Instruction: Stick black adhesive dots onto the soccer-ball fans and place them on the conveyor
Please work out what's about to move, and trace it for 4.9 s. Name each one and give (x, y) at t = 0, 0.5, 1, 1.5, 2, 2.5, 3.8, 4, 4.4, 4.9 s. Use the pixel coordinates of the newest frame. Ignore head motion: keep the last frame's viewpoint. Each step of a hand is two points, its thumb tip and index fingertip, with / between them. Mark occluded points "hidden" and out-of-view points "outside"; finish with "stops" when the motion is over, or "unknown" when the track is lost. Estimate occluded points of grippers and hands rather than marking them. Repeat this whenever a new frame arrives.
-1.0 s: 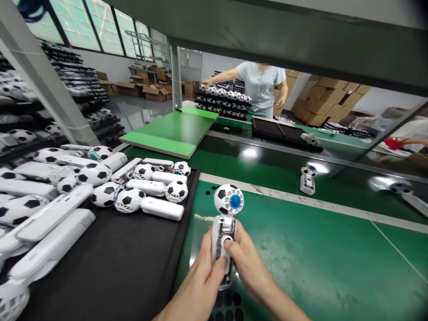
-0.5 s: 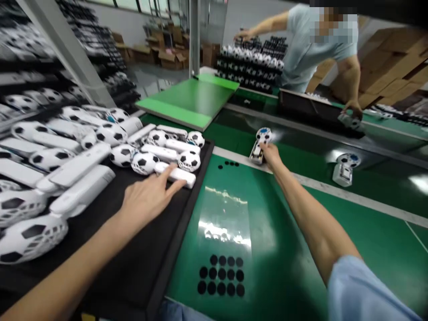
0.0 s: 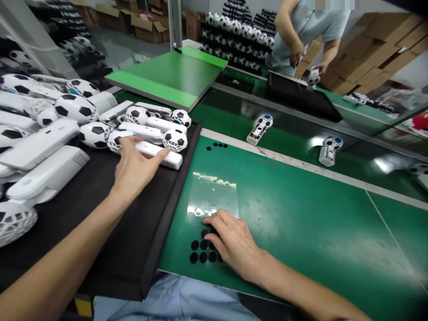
soccer-ball fan: (139, 145) (136, 140) (183, 141) (198, 176) (197, 176) (196, 176) (204, 131) (239, 114) (297, 116) (297, 116)
soccer-ball fan: (157, 136) (157, 136) (157, 136) (157, 136) (157, 136) (157, 136) (157, 136) (157, 136) (154, 158) (145, 158)
black adhesive dot: hidden hidden hidden (213, 185) (201, 187) (200, 189) hidden hidden hidden hidden
right hand: (208, 237)/(204, 232) (210, 236)/(200, 237) (211, 233)/(204, 238) (217, 181)/(214, 180) (208, 183)/(202, 192) (209, 184)/(202, 194) (228, 161)/(218, 163) (247, 123)/(240, 135) (256, 141)/(253, 145) (230, 242)/(217, 236)

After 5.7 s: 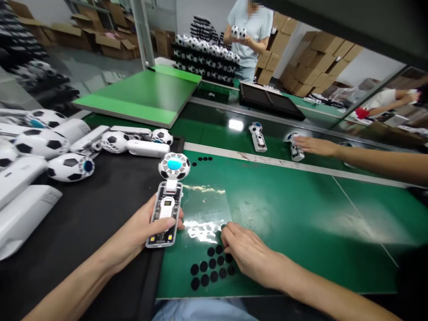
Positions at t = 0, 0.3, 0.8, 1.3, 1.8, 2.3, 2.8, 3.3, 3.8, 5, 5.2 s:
soccer-ball fan: (169, 198) (174, 193) (191, 192) (183, 191) (179, 188) (176, 191) (207, 163) (245, 132) (262, 130) stops
soccer-ball fan: (134, 145) (134, 145) (134, 145) (134, 145) (134, 145) (134, 145) (134, 145) (133, 146) (172, 185) (187, 195) (184, 197)
left hand: (181, 215)/(178, 202) (179, 215)/(181, 201) (200, 214)/(203, 197) (198, 216)/(199, 191) (197, 214)/(198, 190) (197, 204)/(200, 196) (212, 174)/(214, 171) (152, 142)/(141, 146) (182, 197)/(165, 163) (195, 212)/(194, 188) (194, 214)/(194, 190)
right hand: (234, 246)/(225, 251) (231, 234)/(231, 236) (208, 196)/(213, 198) (201, 203)/(197, 210) (199, 205)/(193, 211) (209, 214)/(186, 206) (214, 171)/(207, 173) (244, 134)/(242, 136) (225, 245)/(217, 248) (198, 200)/(195, 209) (195, 200)/(190, 209)

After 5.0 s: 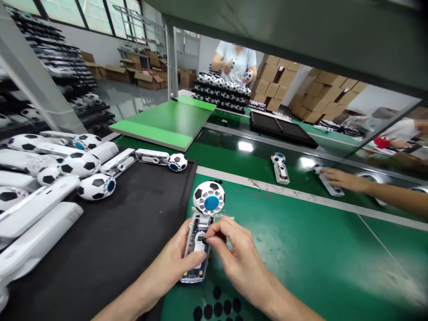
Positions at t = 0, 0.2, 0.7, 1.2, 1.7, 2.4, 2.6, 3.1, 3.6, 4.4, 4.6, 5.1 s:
soccer-ball fan: (202, 230) (198, 232) (195, 232) (190, 234) (191, 240) (197, 244) (207, 228) (254, 167) (270, 171) stops
soccer-ball fan: (162, 160) (162, 160) (162, 160) (162, 160) (162, 160) (162, 160) (162, 160) (164, 162) (191, 209) (209, 225) stops
left hand: (208, 249)/(207, 218) (206, 250)/(206, 220) (206, 253)/(207, 221) (206, 250)/(208, 220) (206, 243)/(212, 225) (205, 235)/(207, 226) (216, 223)/(215, 211) (154, 158)/(159, 156) (196, 223)/(196, 216) (216, 242)/(212, 231) (215, 239)/(211, 229) (216, 245)/(212, 223)
right hand: (212, 235)/(208, 246) (209, 235)/(203, 245) (208, 236)/(202, 245) (208, 239)/(198, 244) (225, 253)/(200, 244) (216, 231)/(203, 222) (215, 218)/(209, 207) (255, 159)/(253, 159) (246, 305)/(233, 311) (253, 310)/(236, 307) (249, 316)/(239, 320) (219, 228)/(217, 238)

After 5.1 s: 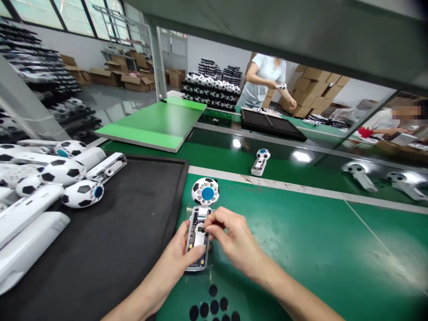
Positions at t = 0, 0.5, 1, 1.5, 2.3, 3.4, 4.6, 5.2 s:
soccer-ball fan: (200, 223) (198, 222) (198, 224) (197, 225) (202, 232) (249, 169) stops
soccer-ball fan: (92, 185) (92, 185) (92, 185) (92, 185) (92, 185) (122, 243) (143, 264) (193, 227)
left hand: (207, 241)/(204, 221) (205, 241)/(204, 220) (205, 239)/(203, 218) (201, 229)/(203, 222) (208, 237)/(207, 237) (108, 234)/(125, 224) (148, 258)/(151, 238) (198, 248)/(197, 212)
right hand: (210, 224)/(207, 234) (206, 225)/(199, 235) (205, 227)/(197, 236) (212, 244)/(192, 229) (220, 233)/(217, 217) (212, 266)/(206, 277) (199, 292)/(198, 305) (205, 231)/(204, 239)

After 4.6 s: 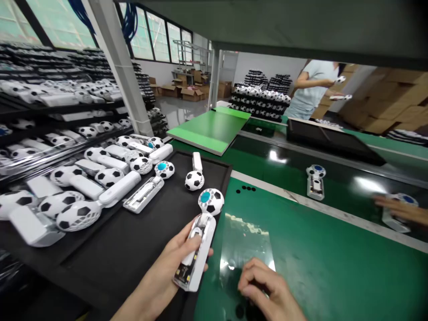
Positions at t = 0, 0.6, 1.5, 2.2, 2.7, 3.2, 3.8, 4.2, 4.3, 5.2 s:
soccer-ball fan: (200, 237) (245, 220) (242, 216) (240, 216) (242, 216) (243, 218) (284, 172) (311, 188) stops
soccer-ball fan: (195, 173) (195, 173) (195, 173) (195, 173) (195, 173) (195, 173) (195, 173) (210, 169) (217, 158) (240, 217)
black adhesive dot: hidden (252, 229) (240, 225) (238, 223) hidden hidden hidden hidden hidden hidden
left hand: (205, 233)/(204, 219) (246, 241)/(243, 210) (238, 238)/(238, 204) (240, 224)/(238, 205) (241, 222)/(240, 209) (240, 226)/(243, 216) (186, 163)/(203, 162) (209, 171)/(208, 161) (216, 174)/(209, 163) (241, 235)/(244, 213)
right hand: (241, 282)/(240, 293) (256, 229)/(254, 234) (247, 224)/(241, 230) (252, 234)/(234, 223) (254, 249)/(239, 222) (254, 232)/(253, 213) (285, 161)/(283, 165) (266, 278)/(258, 279) (261, 298)/(250, 293) (261, 234)/(260, 243)

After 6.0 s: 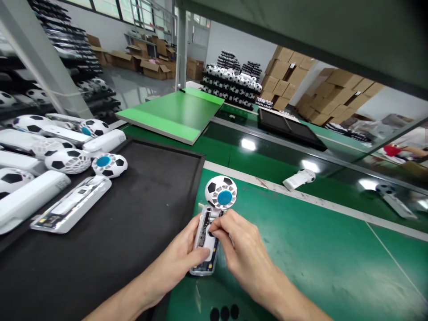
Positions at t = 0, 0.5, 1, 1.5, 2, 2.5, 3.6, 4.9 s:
soccer-ball fan: (213, 225) (211, 227) (210, 226) (213, 230) (222, 237) (228, 229) (268, 160) (268, 160)
soccer-ball fan: (83, 192) (83, 192) (83, 192) (83, 192) (83, 192) (83, 192) (143, 170) (209, 228)
left hand: (214, 246)/(216, 211) (213, 249)/(217, 213) (215, 229)/(215, 215) (216, 231)/(218, 220) (219, 232)/(218, 221) (232, 242)/(228, 214) (143, 187)/(145, 184) (208, 245)/(208, 213)
right hand: (220, 228)/(211, 238) (219, 226)/(211, 237) (225, 245)/(206, 227) (227, 254)/(210, 232) (229, 221)/(220, 211) (229, 232)/(229, 205) outside/(216, 320) (217, 232)/(209, 240)

